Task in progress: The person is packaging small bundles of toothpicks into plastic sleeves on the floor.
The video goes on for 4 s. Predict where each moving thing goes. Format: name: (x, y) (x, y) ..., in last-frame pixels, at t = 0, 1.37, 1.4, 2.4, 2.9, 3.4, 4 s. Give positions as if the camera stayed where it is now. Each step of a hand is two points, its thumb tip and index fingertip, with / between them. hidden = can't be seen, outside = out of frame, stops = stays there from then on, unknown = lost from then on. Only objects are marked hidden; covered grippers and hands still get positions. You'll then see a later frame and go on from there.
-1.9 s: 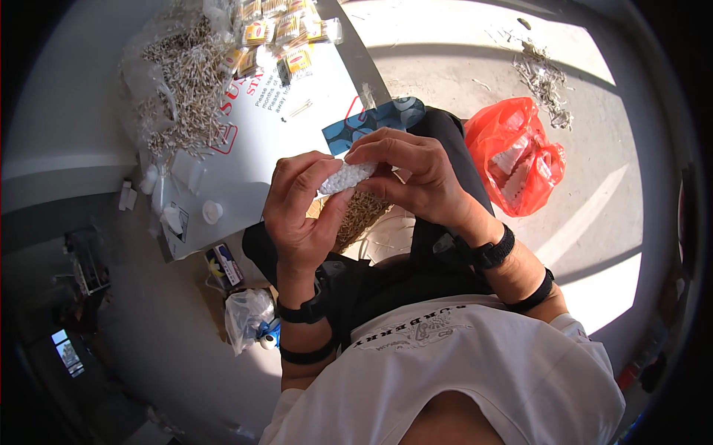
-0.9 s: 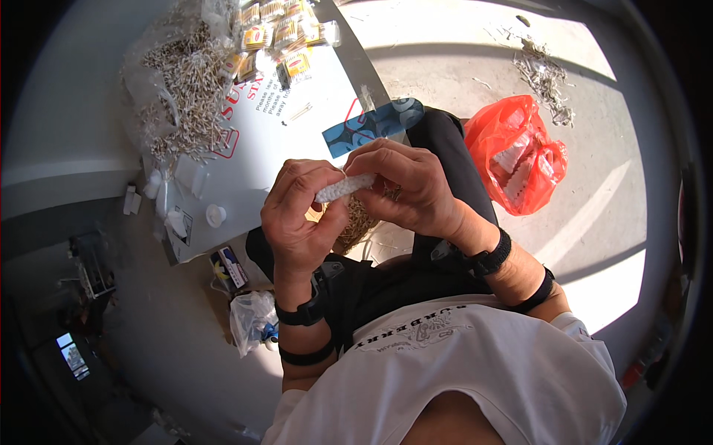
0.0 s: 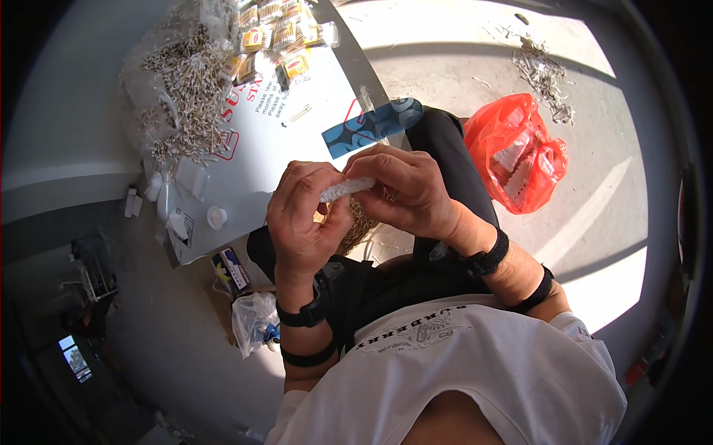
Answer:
clear plastic sleeve of cotton swabs: (346, 189) (347, 159) (346, 157) (357, 162) (359, 161) (355, 150) (338, 150)
left hand: (342, 191)/(340, 173) (340, 159)/(335, 144) (337, 158)/(333, 139) (363, 178)/(339, 140) (366, 172)/(340, 141) (356, 165)/(341, 130) (342, 161)/(333, 142)
right hand: (362, 196)/(353, 175) (354, 164)/(355, 161) (354, 159)/(356, 159) (362, 195)/(354, 141) (366, 193)/(350, 137) (378, 160)/(378, 134) (348, 151)/(346, 144)

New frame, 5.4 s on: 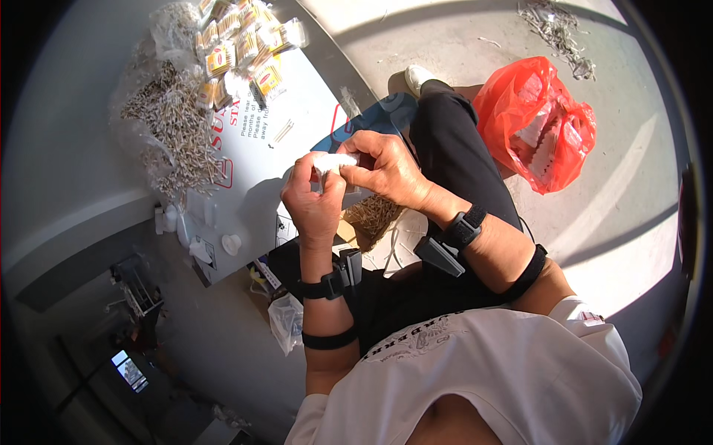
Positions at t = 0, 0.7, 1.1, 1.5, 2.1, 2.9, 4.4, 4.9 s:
left hand: (332, 171)/(319, 152) (330, 174)/(326, 160) (330, 173)/(325, 149) (329, 171)/(325, 153) (327, 170)/(325, 154) (335, 169)/(328, 152) (346, 163)/(341, 157) (343, 169)/(336, 154)
right hand: (342, 170)/(342, 161) (343, 174)/(341, 159) (344, 170)/(341, 159) (346, 169)/(340, 160) (344, 172)/(344, 164) (345, 170)/(337, 154) (355, 175)/(346, 161) (357, 174)/(351, 155)

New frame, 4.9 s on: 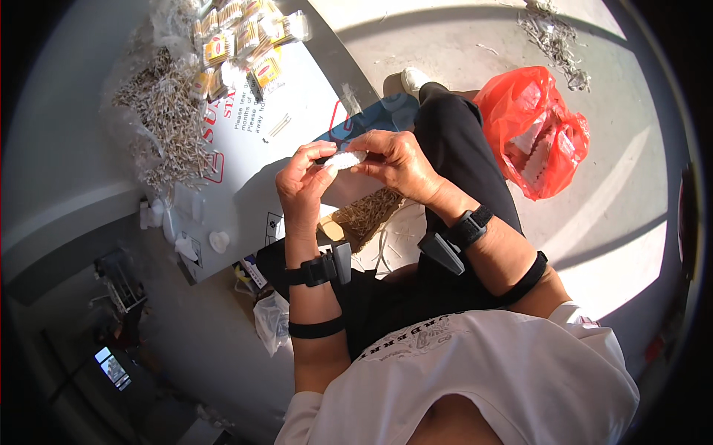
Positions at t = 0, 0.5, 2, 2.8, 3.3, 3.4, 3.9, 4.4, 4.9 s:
left hand: (341, 167)/(334, 151) (342, 171)/(337, 153) (336, 163)/(344, 150) (340, 167)/(340, 150) (342, 163)/(344, 147) (344, 164)/(346, 146) (343, 163)/(337, 144) (336, 158)/(336, 151) (322, 156)/(337, 148)
right hand: (355, 172)/(350, 153) (359, 169)/(351, 150) (354, 160)/(357, 155) (366, 169)/(355, 150) (357, 160)/(358, 151) (361, 156)/(359, 148) (358, 166)/(357, 151) (349, 149)/(350, 140) (345, 146)/(353, 142)

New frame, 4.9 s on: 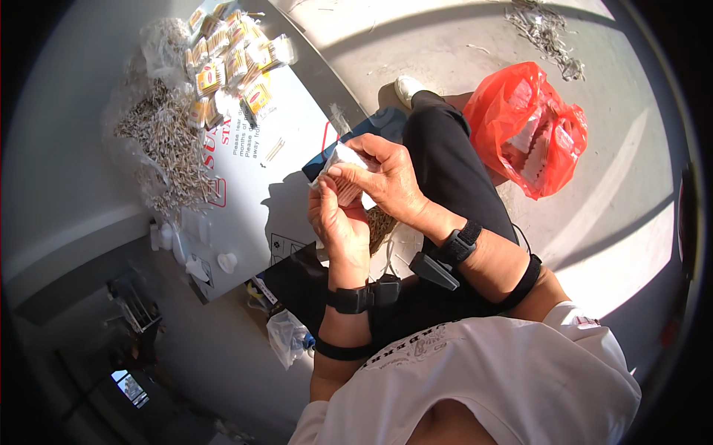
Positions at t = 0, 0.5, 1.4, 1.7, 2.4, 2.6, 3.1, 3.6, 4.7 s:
left hand: (316, 178)/(331, 168) (309, 184)/(328, 175) (299, 181)/(332, 164) (311, 177)/(332, 169) (306, 183)/(327, 184) (300, 183)/(326, 182) (290, 192)/(325, 183) (296, 192)/(328, 186) (286, 172)/(317, 170)
right hand: (337, 167)/(345, 162) (336, 169)/(351, 171) (337, 181)/(349, 173) (341, 167)/(348, 157) (343, 156)/(360, 166) (337, 170)/(352, 168) (332, 192)/(348, 178) (330, 190)/(347, 169) (342, 179)/(355, 169)

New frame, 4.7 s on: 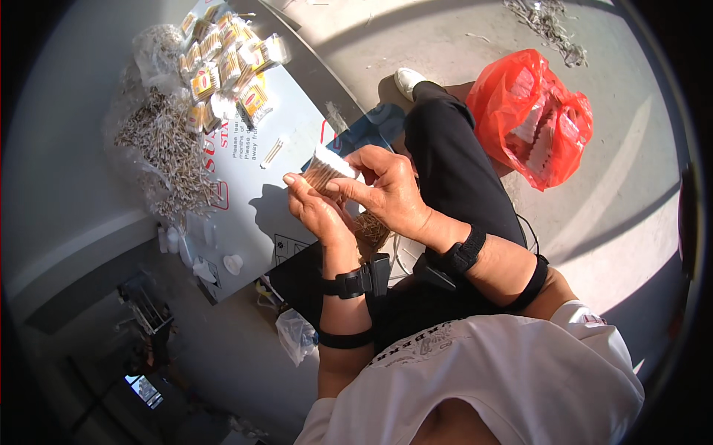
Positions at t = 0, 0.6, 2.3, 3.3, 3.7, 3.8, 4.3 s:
clear plastic sleeve of cotton swabs: (328, 175) hidden hidden (347, 141) (347, 141) (347, 141) (321, 171)
left hand: (280, 176)/(312, 171) (320, 142)/(291, 119) (320, 121)/(289, 108) (305, 134)/(285, 109) (297, 133)/(293, 114) (268, 158)/(270, 140) (314, 190)/(305, 192)
right hand: (335, 182)/(348, 170) (371, 129)/(370, 137) (371, 118)/(370, 127) (376, 106)/(374, 114) (368, 111)/(368, 118) (363, 117)/(363, 122) (340, 173)/(328, 143)

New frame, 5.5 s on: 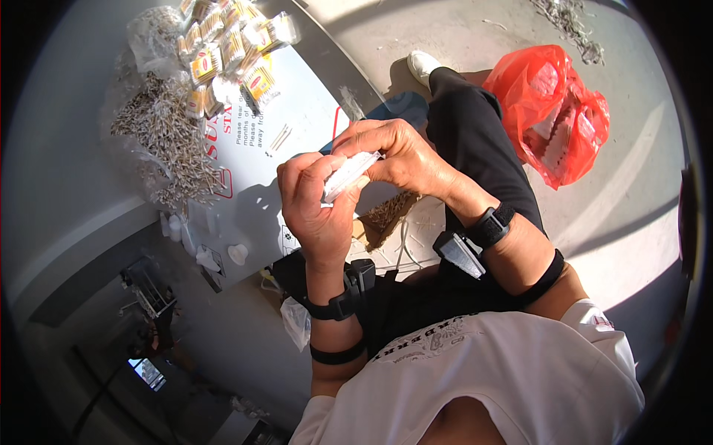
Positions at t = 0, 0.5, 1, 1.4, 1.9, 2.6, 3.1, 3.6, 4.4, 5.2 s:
left hand: (360, 179)/(339, 162) (352, 174)/(341, 158) (362, 170)/(347, 156) (360, 175)/(345, 160) (359, 171)/(342, 157) (357, 172)/(341, 157) (357, 173)/(342, 161) (346, 170)/(339, 170) (352, 174)/(340, 157) (347, 167)/(344, 156)
right hand: (351, 183)/(331, 160) (360, 168)/(343, 157) (358, 162)/(354, 158) (355, 168)/(353, 160) (367, 163)/(348, 158) (354, 158)/(346, 159) (356, 161)/(359, 159) (354, 166)/(355, 160) (365, 172)/(354, 158) (366, 171)/(360, 157)

